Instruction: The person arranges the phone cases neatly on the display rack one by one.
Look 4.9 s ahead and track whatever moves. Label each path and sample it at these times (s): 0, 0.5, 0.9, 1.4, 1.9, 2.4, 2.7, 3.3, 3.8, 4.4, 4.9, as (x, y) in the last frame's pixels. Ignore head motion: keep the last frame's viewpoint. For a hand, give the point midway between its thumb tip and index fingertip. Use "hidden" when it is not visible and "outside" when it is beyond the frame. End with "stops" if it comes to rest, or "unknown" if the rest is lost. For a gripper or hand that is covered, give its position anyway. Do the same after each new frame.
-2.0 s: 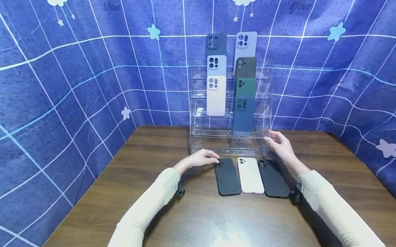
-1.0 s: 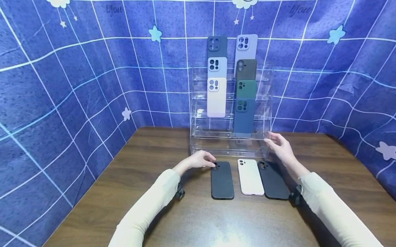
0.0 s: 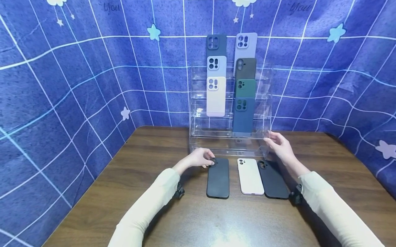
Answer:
dark gray phone case: (218, 178) (217, 173) (216, 167) (214, 164) (215, 159) (213, 148) (211, 139) (210, 123) (210, 114) (215, 116) (216, 115)
left hand: (209, 162) (210, 153) (207, 148) (206, 145) (205, 140) (202, 130) (198, 122) (198, 106) (198, 98) (204, 102) (201, 103)

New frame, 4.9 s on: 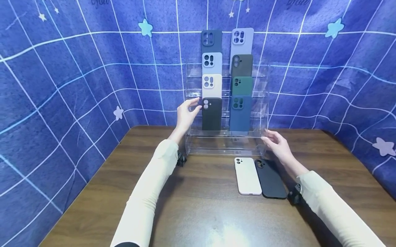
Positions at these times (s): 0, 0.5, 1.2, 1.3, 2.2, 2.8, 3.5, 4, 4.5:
black phone case: (271, 178) (271, 178) (271, 178) (271, 178) (271, 179) (270, 180) (271, 178) (273, 172) (269, 158)
left hand: (196, 102) (187, 106) (183, 123) (183, 126) (184, 133) stops
right hand: (260, 135) (260, 134) (262, 149) (261, 152) (264, 166) (265, 171) (267, 161) (272, 152) (272, 138)

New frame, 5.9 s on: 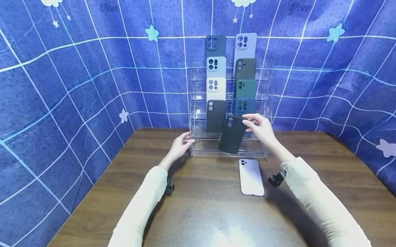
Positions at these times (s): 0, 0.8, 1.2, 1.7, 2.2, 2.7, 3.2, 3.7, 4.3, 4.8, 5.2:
black phone case: (233, 134) (220, 136) (217, 136) stops
right hand: (239, 119) (223, 120) (222, 123) (229, 129) (236, 144) (243, 157) (246, 164) (246, 167) (248, 169) (250, 173) (251, 170)

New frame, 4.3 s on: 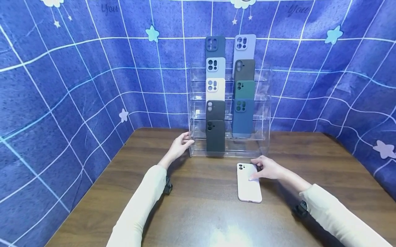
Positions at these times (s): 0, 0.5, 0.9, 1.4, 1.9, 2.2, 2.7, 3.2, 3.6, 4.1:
pale pink phone case: (249, 183) (249, 183) (250, 184) (253, 175) (254, 164) (253, 152) (249, 138) (245, 135) (243, 138) (241, 137)
right hand: (247, 169) (248, 173) (249, 169) (252, 156) (255, 146) (257, 135) (254, 124) (250, 122) (248, 123) (253, 125)

